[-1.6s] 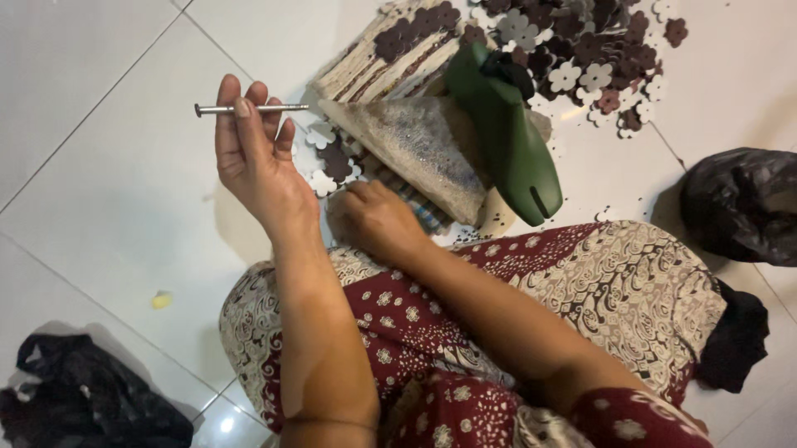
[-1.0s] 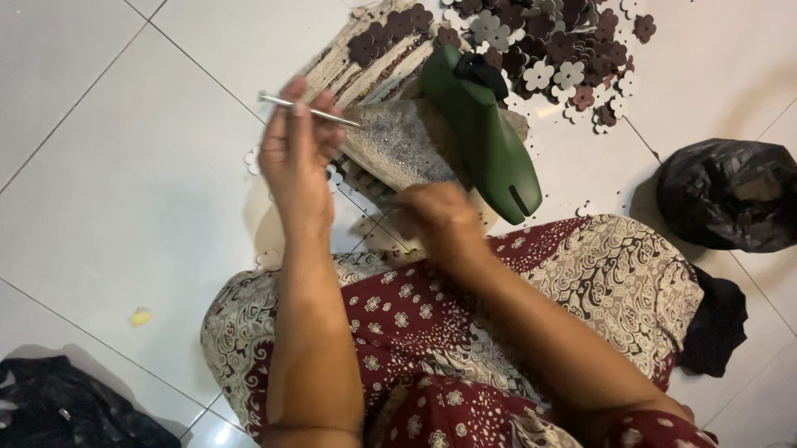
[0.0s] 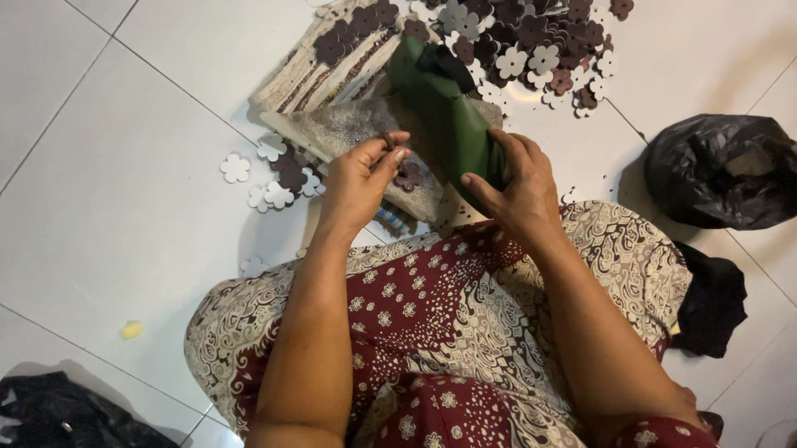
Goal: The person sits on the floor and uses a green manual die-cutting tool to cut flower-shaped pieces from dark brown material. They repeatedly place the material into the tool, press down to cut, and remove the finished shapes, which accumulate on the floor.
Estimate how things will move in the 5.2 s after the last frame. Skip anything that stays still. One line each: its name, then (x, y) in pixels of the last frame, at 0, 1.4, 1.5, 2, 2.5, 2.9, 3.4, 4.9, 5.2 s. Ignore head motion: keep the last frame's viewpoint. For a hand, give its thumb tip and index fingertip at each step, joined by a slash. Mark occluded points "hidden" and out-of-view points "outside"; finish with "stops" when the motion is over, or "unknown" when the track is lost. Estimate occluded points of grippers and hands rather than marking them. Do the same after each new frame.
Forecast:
metal nail punch: (395, 149) (422, 177) (421, 177) (418, 177) (417, 177) (416, 177) (417, 175) (398, 143) (392, 136)
green plastic shoe last: (448, 122) (743, 248) (482, 206) (534, 176) (456, 195) (739, 316) (697, 168) (463, 115) (463, 115)
brown flower cutout: (407, 177) hidden hidden hidden hidden hidden hidden (417, 163) (426, 157)
left hand: (402, 153)/(405, 136) (417, 188)/(423, 170) (416, 187)/(421, 172) (417, 187)/(422, 173) (407, 192)/(411, 179) (418, 187)/(424, 174) (414, 185)/(420, 175) (407, 146)/(406, 134) (390, 138)/(401, 121)
right hand: (467, 181)/(495, 130) (524, 315)/(589, 260) (490, 296)/(520, 218) (523, 331)/(581, 220) (472, 308)/(501, 208) (539, 356)/(579, 243) (507, 327)/(566, 239) (424, 168)/(438, 140) (436, 167)/(447, 142)

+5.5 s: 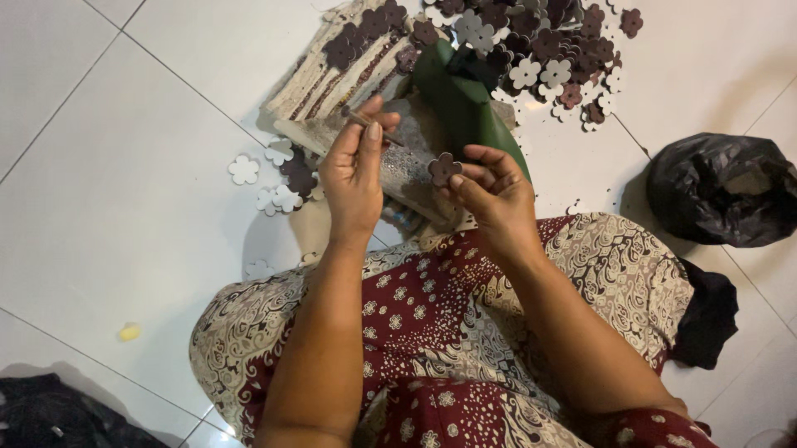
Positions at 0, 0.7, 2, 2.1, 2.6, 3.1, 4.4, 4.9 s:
metal nail punch: (372, 127) (380, 152) (387, 145) (394, 149) (416, 162) (419, 160) (439, 186) (440, 187)
green plastic shoe last: (473, 118) (473, 118) (473, 118) (473, 118) (469, 123) (466, 122) (702, 160) (472, 198)
left hand: (375, 129)/(378, 104) (384, 155)/(380, 126) (388, 141)/(388, 122) (398, 147)/(401, 128) (422, 165)/(430, 159) (425, 167)/(433, 160) (437, 194)/(440, 187) (428, 205)/(435, 188)
right hand: (459, 180)/(468, 153) (325, 214)/(321, 191) (423, 190)/(417, 177) (424, 209)/(416, 188) (484, 170)/(518, 135) (485, 169)/(517, 135) (539, 301)/(574, 248) (470, 298)/(510, 209)

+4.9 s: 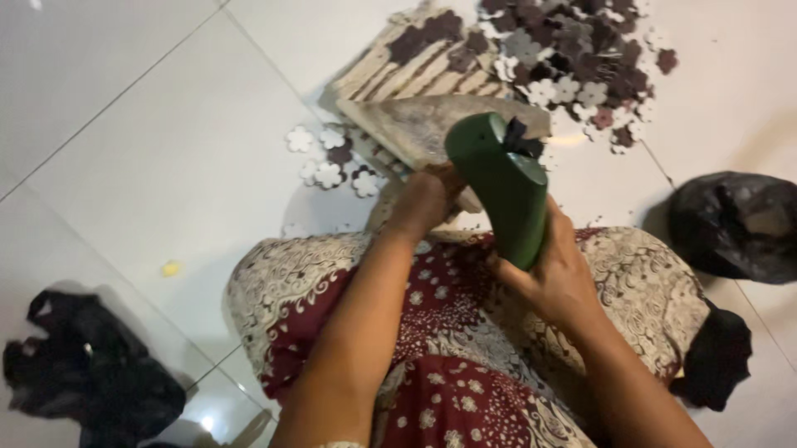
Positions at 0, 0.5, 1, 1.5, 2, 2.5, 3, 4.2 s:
metal nail punch: (476, 170) (477, 171) (478, 171) (477, 173) (474, 164) (471, 154) (468, 143) (320, 66)
green plastic shoe last: (504, 184) (493, 186) (720, 244) (560, 169) (507, 186) (540, 193) (507, 98) (511, 103)
brown flower cutout: hidden hidden hidden hidden hidden hidden (479, 154) (550, 87)
left hand: (462, 185)/(471, 170) (467, 185)/(471, 172) (479, 175)/(489, 158) (476, 177)/(485, 162) (469, 184)/(472, 177) (477, 178)/(484, 165) (473, 146)/(477, 133) (327, 66)/(321, 35)
right hand: (494, 262)/(542, 185) (486, 264)/(535, 190) (527, 277)/(585, 232) (534, 274)/(601, 192) (508, 274)/(551, 200) (515, 261)/(567, 195) (496, 163)/(551, 102) (550, 101)/(565, 79)

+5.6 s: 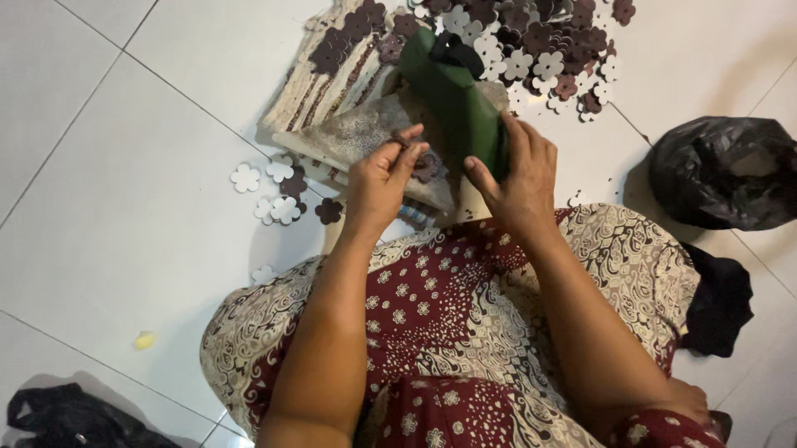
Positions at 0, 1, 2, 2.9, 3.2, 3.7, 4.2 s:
metal nail punch: (407, 146) (422, 155) (438, 164) hidden hidden (439, 163) (439, 160)
green plastic shoe last: (461, 106) (456, 103) (709, 199) (466, 172) (468, 174) (657, 230) (707, 145)
left hand: (416, 149)/(418, 132) (428, 158)/(428, 155) (435, 173)/(438, 161) (394, 156)/(398, 133) (427, 174)/(433, 164) (433, 175)/(440, 163) (437, 172)/(443, 158)
right hand: (470, 164)/(508, 113) (464, 159)/(504, 112) (514, 282)/(562, 227) (471, 258)/(509, 173) (470, 257)/(512, 173) (486, 271)/(535, 181) (544, 304)/(635, 182)

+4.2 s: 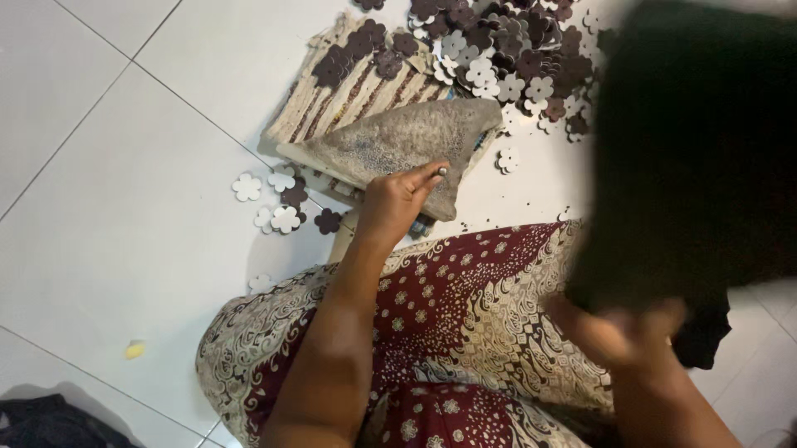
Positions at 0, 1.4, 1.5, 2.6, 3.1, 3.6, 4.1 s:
metal nail punch: (440, 172) (437, 170) (436, 170) (319, 128) (206, 135) (256, 124) (397, 150)
green plastic shoe last: (691, 156) (450, 110) (461, 120) (459, 122) (459, 122) (459, 122) (454, 108)
left hand: (438, 183)/(443, 170) (438, 174)/(445, 156) (436, 176)/(445, 159) (324, 124)/(322, 106) (195, 130)/(200, 101) (259, 121)/(258, 100) (406, 154)/(409, 136)
right hand: (546, 303)/(628, 189) (457, 177)/(502, 103) (491, 149)/(524, 109) (437, 188)/(443, 163) (342, 222)/(330, 205) (356, 241)/(344, 232) (457, 168)/(467, 144)

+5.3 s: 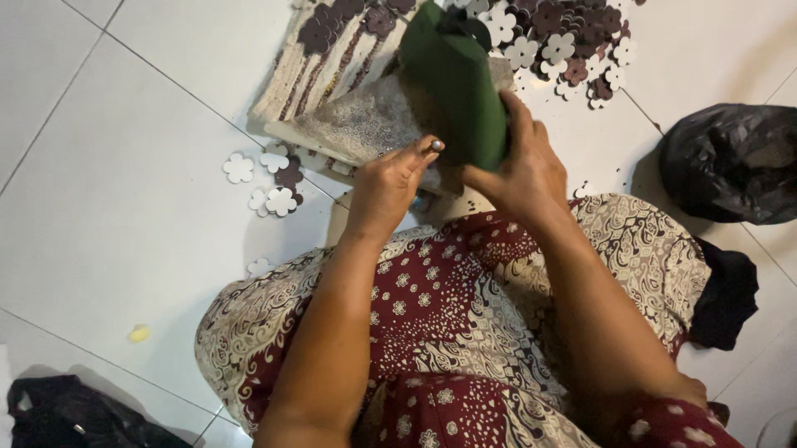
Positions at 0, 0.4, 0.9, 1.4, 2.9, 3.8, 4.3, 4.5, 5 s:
metal nail punch: (435, 147) (436, 147) hidden hidden (408, 126) (329, 100) (149, 119) (177, 109) (349, 110)
green plastic shoe last: (458, 90) (716, 270) (475, 159) (472, 172) (461, 86) (451, 89) stops
brown flower cutout: hidden hidden hidden hidden (431, 141) (463, 127) hidden hidden hidden
left hand: (432, 158)/(434, 140) (431, 162)/(436, 141) (426, 160)/(433, 144) (424, 162)/(425, 159) (418, 137)/(422, 120) (341, 104)/(342, 82) (152, 112)/(145, 87) (182, 101)/(179, 76) (365, 114)/(362, 91)
right hand: (466, 178)/(513, 86) (518, 280)/(579, 188) (477, 256)/(531, 159) (489, 272)/(521, 180) (458, 161)/(485, 113) (488, 135)/(499, 102) (290, 228)/(276, 204) (281, 233)/(274, 214) (407, 150)/(419, 135)

